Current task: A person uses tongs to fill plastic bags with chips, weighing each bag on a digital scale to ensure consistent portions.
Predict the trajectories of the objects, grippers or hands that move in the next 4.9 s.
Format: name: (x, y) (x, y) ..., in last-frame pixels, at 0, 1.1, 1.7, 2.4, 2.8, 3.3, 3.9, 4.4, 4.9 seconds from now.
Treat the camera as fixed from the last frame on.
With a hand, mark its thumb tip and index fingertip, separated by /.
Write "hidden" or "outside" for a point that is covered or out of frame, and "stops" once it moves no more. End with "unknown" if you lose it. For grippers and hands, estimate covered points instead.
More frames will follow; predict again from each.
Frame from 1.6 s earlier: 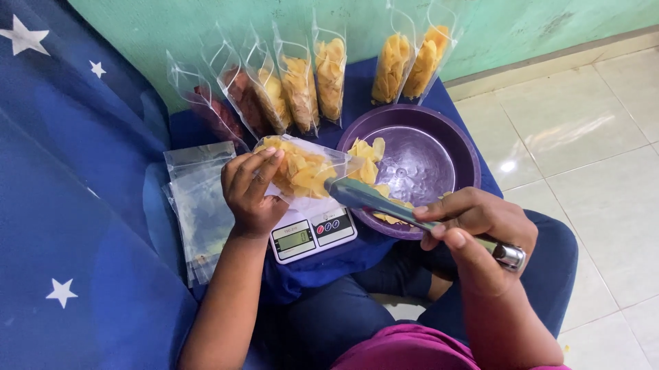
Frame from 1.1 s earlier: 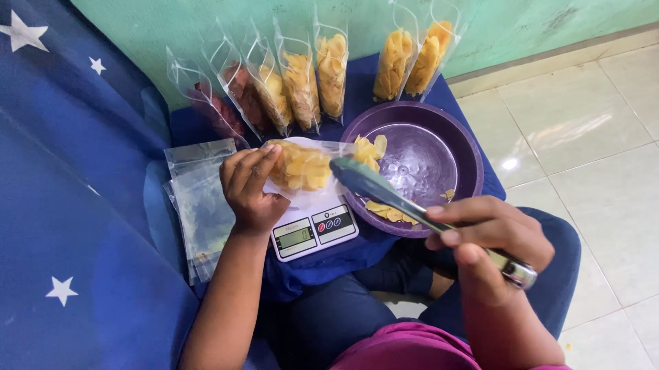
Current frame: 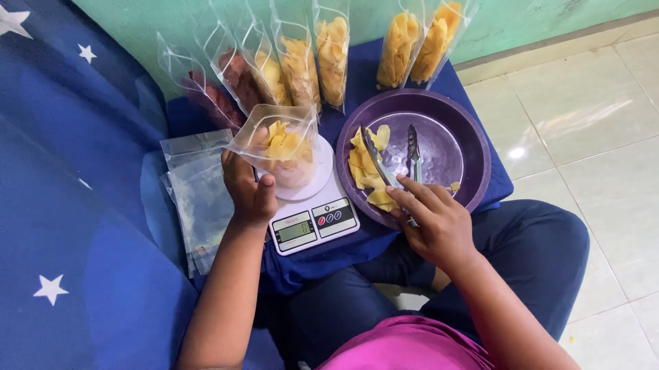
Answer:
left hand: (270, 191)/(267, 133) (249, 192)/(263, 131) (251, 192)/(264, 131) stops
right hand: (398, 206)/(392, 192) (385, 209)/(385, 185) stops

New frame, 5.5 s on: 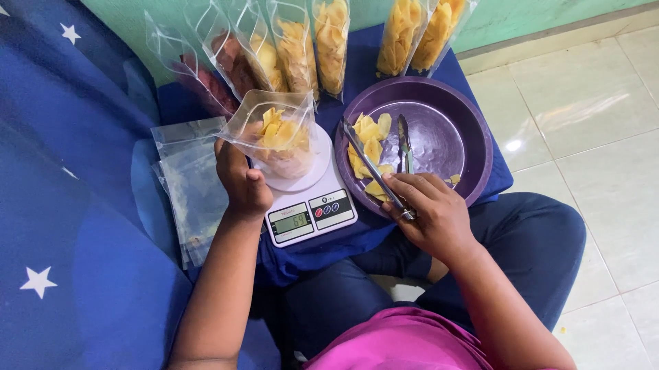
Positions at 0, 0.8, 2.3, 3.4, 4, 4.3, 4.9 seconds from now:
metal tongs: (389, 166) (397, 174) (440, 161) (442, 171) (454, 159) (454, 156) (441, 164)
right hand: (387, 202)/(387, 180) (400, 205)/(394, 181) (455, 175)/(454, 153) (451, 177)/(452, 172) (473, 166)/(482, 148) (454, 170)/(482, 150) (443, 178)/(450, 155)

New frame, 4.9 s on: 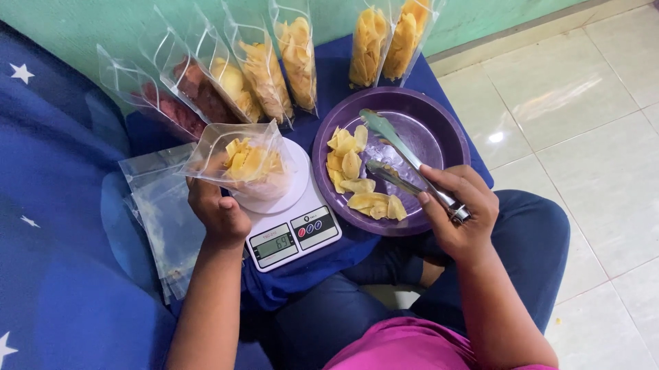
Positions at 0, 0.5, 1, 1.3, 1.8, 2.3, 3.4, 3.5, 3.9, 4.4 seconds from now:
metal tongs: (414, 176) (422, 181) (413, 183) (413, 189) (410, 200) (409, 198) (409, 181) (409, 181) (411, 187) (416, 189)
left hand: (226, 216)/(232, 155) (224, 215)/(231, 154) (224, 217)/(233, 158) (225, 216)/(234, 159) (225, 216)/(233, 160) (223, 217)/(234, 159) (224, 215)/(233, 159) (223, 219)/(231, 158) (220, 220)/(232, 158) (236, 225)/(232, 161)
right hand: (418, 189)/(422, 167) (417, 193)/(433, 179) (412, 192)/(421, 188) (408, 190)/(420, 197) (398, 192)/(415, 203) (398, 196)/(413, 203) (408, 194)/(410, 171) (408, 193)/(410, 170) (408, 198)/(409, 178) (416, 195)/(417, 181)

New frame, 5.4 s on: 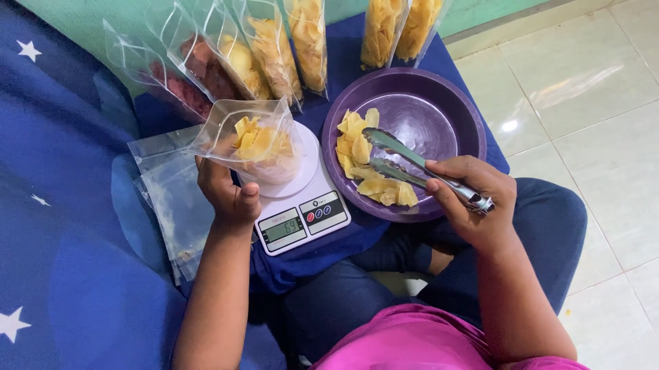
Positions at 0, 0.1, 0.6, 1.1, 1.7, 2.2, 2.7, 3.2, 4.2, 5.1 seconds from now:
metal tongs: (426, 174) (427, 174) (422, 175) (421, 179) (420, 181) (430, 183) (460, 198) (469, 223) (430, 222) (384, 220)
clear plastic bag of yellow chips: (256, 143) (257, 143) (257, 142) (256, 142) (256, 143) (257, 142) (258, 153) (276, 155) stops
oval yellow chip: (360, 150) (360, 150) (360, 150) (356, 147) (356, 145) (358, 138) (337, 159) (328, 201) (319, 171) (292, 166)
left hand: (259, 200)/(241, 139) (257, 201)/(240, 139) (254, 201)/(241, 138) (255, 197)/(244, 138) (254, 196)/(245, 141) (280, 195)/(244, 141) (283, 170)/(254, 150) (276, 162)/(257, 136) (280, 155)/(266, 131) (284, 160)/(270, 135)
right hand: (426, 177)/(429, 168) (426, 176)/(427, 168) (421, 178)/(424, 171) (415, 181)/(419, 178) (417, 184)/(421, 182) (426, 186)/(431, 184) (480, 212)/(488, 202) (496, 238)/(505, 225) (430, 236)/(446, 237) (384, 234)/(392, 232)

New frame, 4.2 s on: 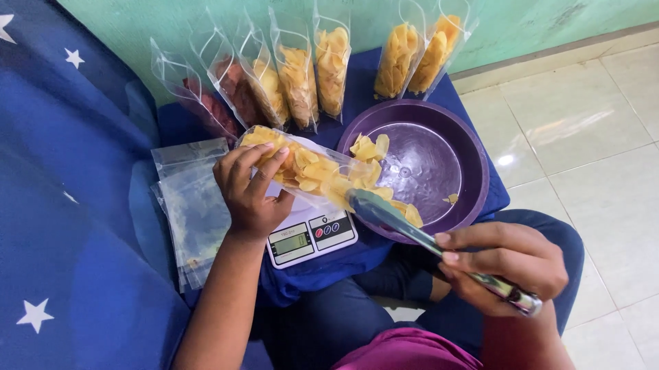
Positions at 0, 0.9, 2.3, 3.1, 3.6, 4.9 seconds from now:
metal tongs: (441, 250) (397, 244) (427, 181) (430, 186) (432, 186) (440, 165)
oval yellow chip: (338, 191) (312, 184) hidden hidden hidden hidden
left hand: (297, 171)/(288, 149) (300, 177)/(291, 152) (243, 197)/(205, 133) (239, 196)/(242, 146) (243, 194)/(248, 151) (238, 193)/(253, 164)
right hand: (440, 263)/(456, 265) (396, 258)/(404, 256) (418, 215)/(419, 190) (417, 216)/(413, 193) (419, 217)/(415, 194) (438, 185)/(441, 159)

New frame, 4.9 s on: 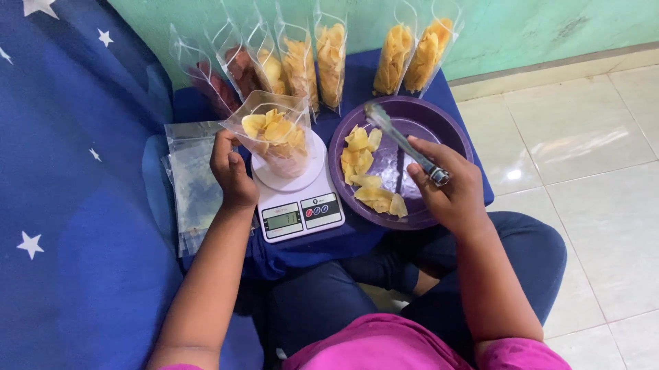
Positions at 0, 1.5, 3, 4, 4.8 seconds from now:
metal tongs: (408, 147) (413, 139) (410, 142) (409, 143) (419, 137)
left hand: (229, 159)/(248, 141) (229, 165)/(247, 131) (231, 166)/(253, 126) stops
right hand: (406, 165)/(409, 141) (419, 165)/(424, 134) (418, 165)/(420, 136) (418, 167)/(419, 137) (430, 169)/(434, 141)

